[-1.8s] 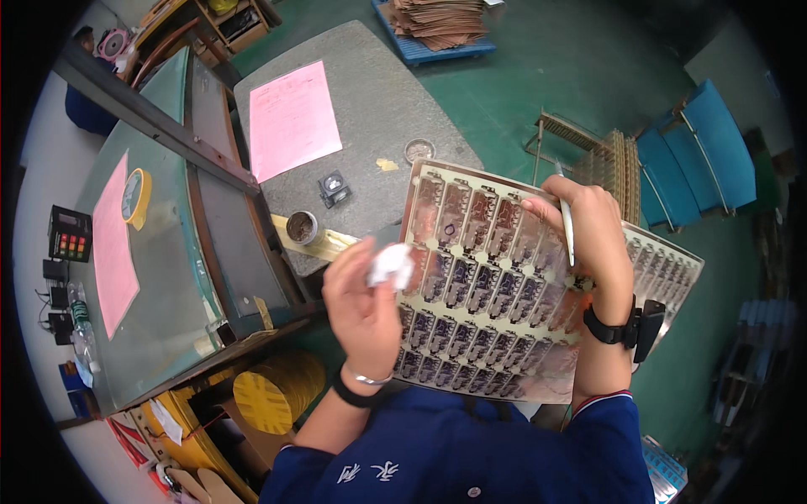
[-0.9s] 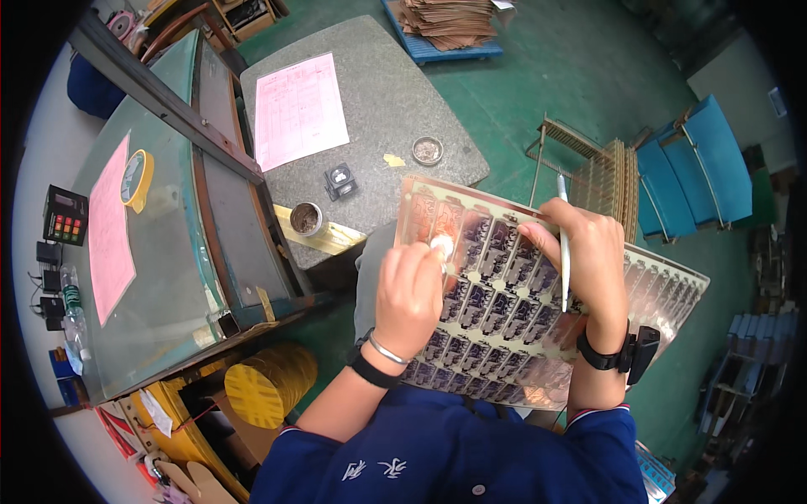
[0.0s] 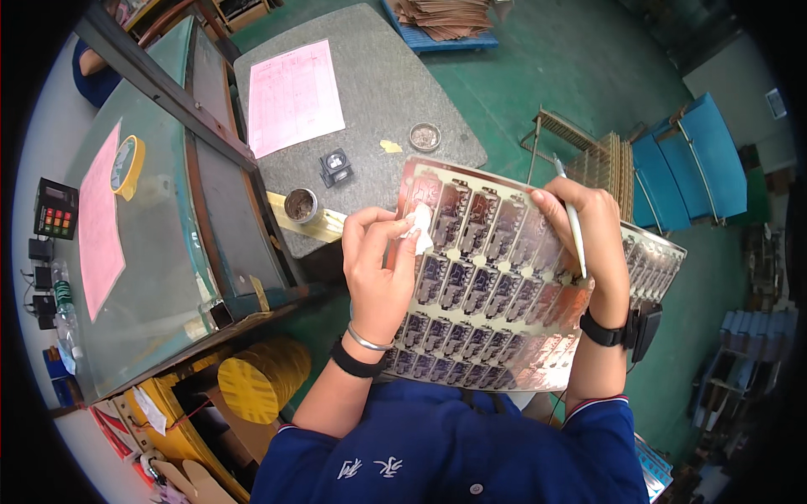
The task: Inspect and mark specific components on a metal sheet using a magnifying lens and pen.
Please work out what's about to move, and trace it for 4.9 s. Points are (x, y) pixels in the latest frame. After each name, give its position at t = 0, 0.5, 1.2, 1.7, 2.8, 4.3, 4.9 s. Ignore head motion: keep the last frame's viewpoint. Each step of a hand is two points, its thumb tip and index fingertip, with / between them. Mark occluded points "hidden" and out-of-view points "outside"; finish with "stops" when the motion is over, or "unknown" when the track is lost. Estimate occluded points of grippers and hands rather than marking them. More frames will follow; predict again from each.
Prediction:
copper circuit panel: (520, 285) (510, 282) (512, 282) (503, 275) (501, 266) (497, 248) (511, 244)
small white wipe: (420, 227) (422, 227) (425, 222) (435, 244) (437, 254) (443, 261) (435, 266)
white pen-shaped craft knife: (572, 222) (558, 216) (559, 217) (558, 211) (550, 207) (548, 190) (323, 160)
black folding magnifier: (335, 168) (335, 168) (335, 168) (335, 168) (335, 168) (335, 168) (389, 172)
left hand: (409, 235)/(405, 226) (425, 255)/(429, 230) (428, 245)/(434, 227) (436, 266)/(446, 246) (438, 274)/(448, 253) (430, 271)/(440, 258) (416, 279)/(412, 273)
right hand: (533, 196)/(545, 203) (517, 192)/(532, 199) (519, 192)/(533, 199) (520, 191)/(529, 198) (520, 192)/(522, 203) (529, 171)/(526, 164) (320, 179)/(330, 159)

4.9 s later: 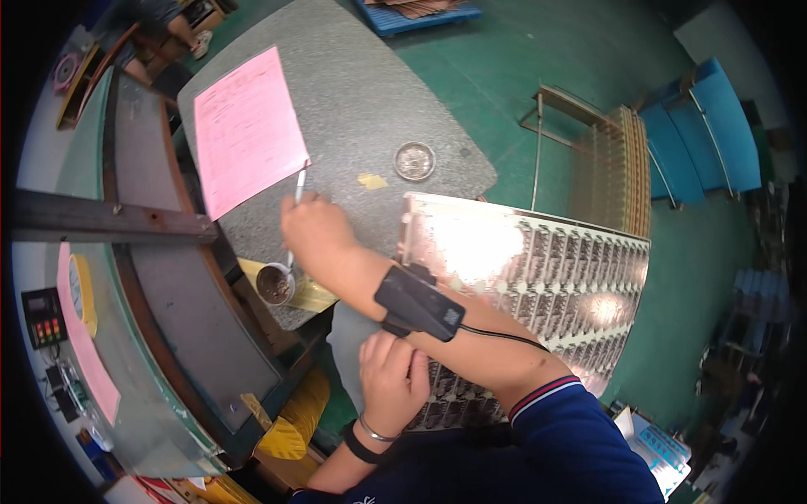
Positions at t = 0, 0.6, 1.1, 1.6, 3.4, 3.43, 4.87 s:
copper circuit panel: (532, 300) (512, 317) (497, 283) (494, 280) (503, 285) (504, 285) (497, 282)
small white wipe: (445, 338) (437, 344) (439, 353) (440, 352) (441, 361) (441, 361) (456, 355)
white pen-shaped craft knife: (296, 208) (544, 254) (515, 265) (521, 280) (516, 345) (516, 345) (522, 291)
black folding magnifier: (374, 237) (478, 259) (468, 284) (467, 284) (465, 275) stops
left hand: (424, 351)/(420, 346) (426, 347)/(430, 338) (426, 348)/(428, 340) (425, 348)/(429, 340) (438, 371)/(442, 361) (438, 372)/(443, 362) (434, 365)/(447, 347)
right hand: (297, 231)/(304, 206) (495, 291)/(489, 226) (464, 327)/(465, 255) (472, 322)/(493, 251) (493, 351)/(469, 353) (493, 350)/(469, 353) (492, 279)/(500, 267)

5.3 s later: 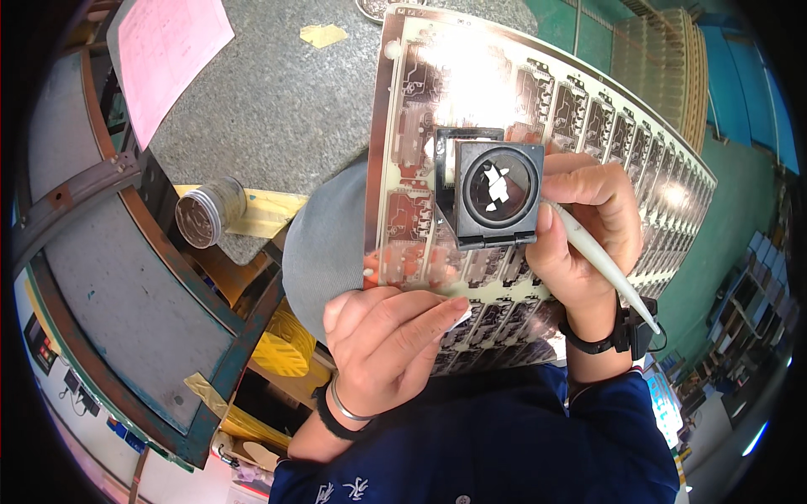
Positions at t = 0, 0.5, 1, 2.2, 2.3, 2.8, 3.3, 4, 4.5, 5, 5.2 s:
small white wipe: (462, 316) (463, 316) (390, 343) (355, 288) (356, 288) (352, 284) stops
left hand: (430, 327)/(450, 306) (430, 327)/(450, 306) (373, 346)/(372, 328) (382, 268)/(361, 258) (382, 268)/(361, 258) (378, 269)/(358, 255) stops
right hand: (530, 204)/(545, 184) (530, 209)/(543, 192) (520, 202)/(533, 192) (526, 200)/(538, 195) (525, 204)/(536, 199) (538, 204)/(545, 188) (530, 203)/(540, 189) stops

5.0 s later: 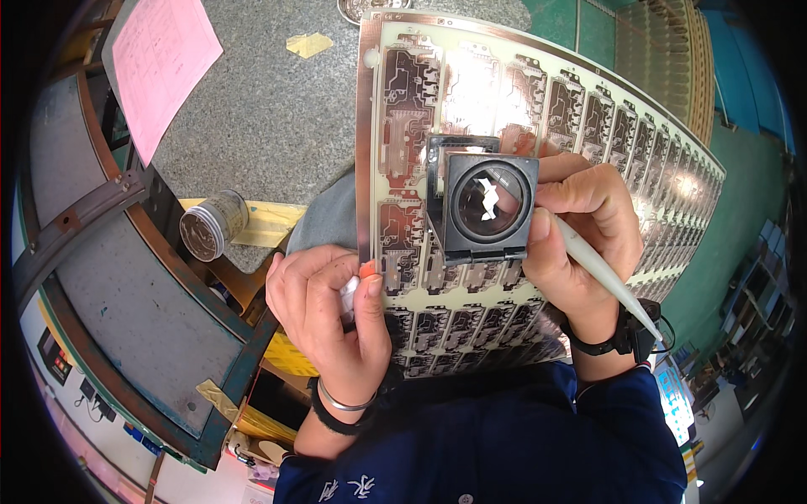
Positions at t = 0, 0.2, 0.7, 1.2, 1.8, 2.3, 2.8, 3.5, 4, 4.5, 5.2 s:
copper circuit panel: (540, 195) (538, 195) (542, 208) (574, 219) (595, 237) (591, 241) (597, 237) (596, 237) (594, 243) (634, 345) (681, 472)
small white wipe: (349, 291) (350, 291) (352, 287) (361, 289) (361, 291) (366, 284) (379, 293) (378, 298) (374, 296) (403, 381) (448, 488)
white pen-shaped craft knife: (584, 253) (583, 252) (618, 236) (547, 244) (216, 97) (628, 219) (571, 233) (585, 243) (553, 220) (753, 270) (636, 497)
black folding magnifier: (485, 200) (485, 200) (485, 200) (482, 211) (325, 152) (249, 130) stops
left hand: (373, 276)/(356, 265) (373, 274)/(357, 266) (368, 278)/(359, 265) (378, 268)/(365, 259) (375, 274)/(362, 243) (392, 267)/(371, 260) (413, 275)/(377, 270) (408, 278)/(374, 277) (408, 274)/(372, 274) (392, 331)/(384, 327) (457, 502)/(514, 458)
right hand: (520, 206)/(532, 195) (519, 204)/(532, 193) (598, 214)/(596, 190) (465, 278)/(478, 199) (239, 152)/(226, 136) (567, 185)/(537, 159) (511, 184)/(530, 181) (527, 183)/(541, 181) (513, 170)/(527, 170) (744, 221)/(739, 150) (635, 481)/(622, 500)

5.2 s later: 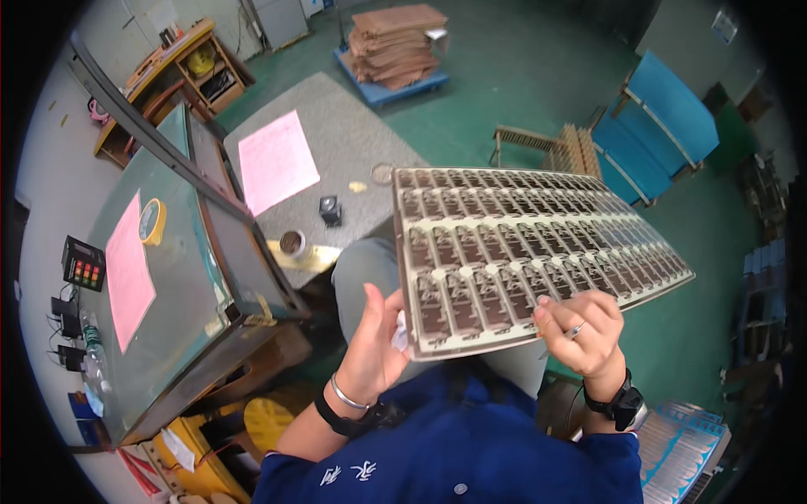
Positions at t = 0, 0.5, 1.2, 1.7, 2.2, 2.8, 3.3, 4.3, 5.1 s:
copper circuit panel: (530, 246) (500, 248) (492, 260) (488, 261) (488, 262) (486, 258) (501, 163) (587, 174) (586, 189)
white pen-shaped craft knife: (574, 331) (512, 371) (472, 354) (476, 360) (466, 355) (549, 339) (520, 338) (618, 218) (616, 223)
left hand: (399, 291)/(429, 288) (412, 308)/(424, 296) (408, 302)/(416, 292) (404, 298)/(411, 289) (403, 300)/(410, 289) (402, 298)/(407, 283) (385, 270)/(394, 247) (351, 274)/(358, 262) (352, 273)/(357, 263)
right hand: (546, 310)/(545, 321) (476, 357)/(466, 343) (437, 341)/(447, 339) (440, 344)/(451, 346) (431, 341)/(443, 343) (523, 313)/(513, 309) (505, 308)/(507, 278) (615, 198)/(618, 193) (615, 205)/(617, 199)

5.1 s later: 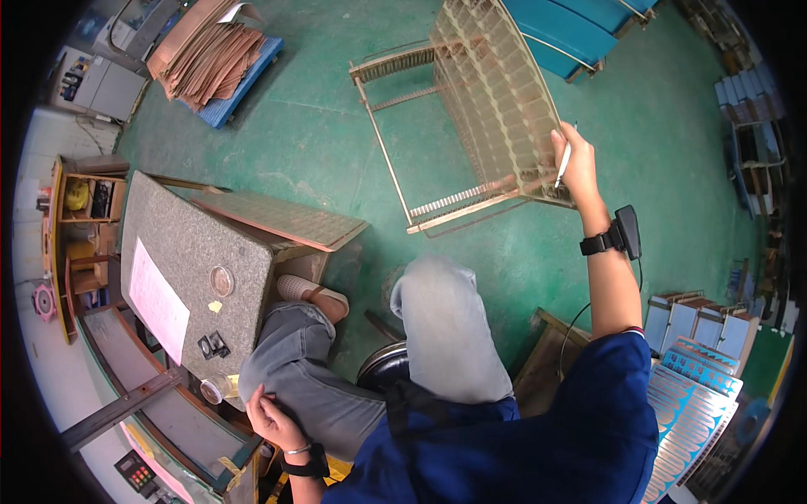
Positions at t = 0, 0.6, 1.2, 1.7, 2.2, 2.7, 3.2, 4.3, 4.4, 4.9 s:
copper circuit panel: (504, 107) (498, 101) (476, 104) (460, 117) (460, 117) (460, 117) (460, 117) (460, 117) hidden hidden
copper circuit panel: (284, 219) (284, 219) (284, 219) (284, 219) (264, 217) (272, 185) (340, 69) (164, 357) (192, 380) (270, 393)
white pen-shaped craft knife: (564, 160) (552, 127) (511, 118) (387, 191) (327, 233) (323, 198) (581, 152) (421, 407) (490, 328) (623, 274)
left hand: (260, 399)/(259, 386) (262, 400)/(261, 385) (264, 403)/(264, 389) (269, 401)/(269, 388) (277, 408)/(277, 397) (284, 407)/(282, 397) (274, 400)/(276, 389) (262, 458)/(248, 439) (243, 458)/(233, 439) (238, 443)/(237, 420)
right hand: (555, 132)/(555, 120) (541, 108)/(543, 98) (506, 106)/(509, 96) (370, 182)/(366, 174) (312, 234)/(311, 224) (322, 179)/(319, 175) (533, 120)/(520, 117) (363, 397)/(338, 378) (441, 294)/(401, 273) (583, 242)/(550, 215)

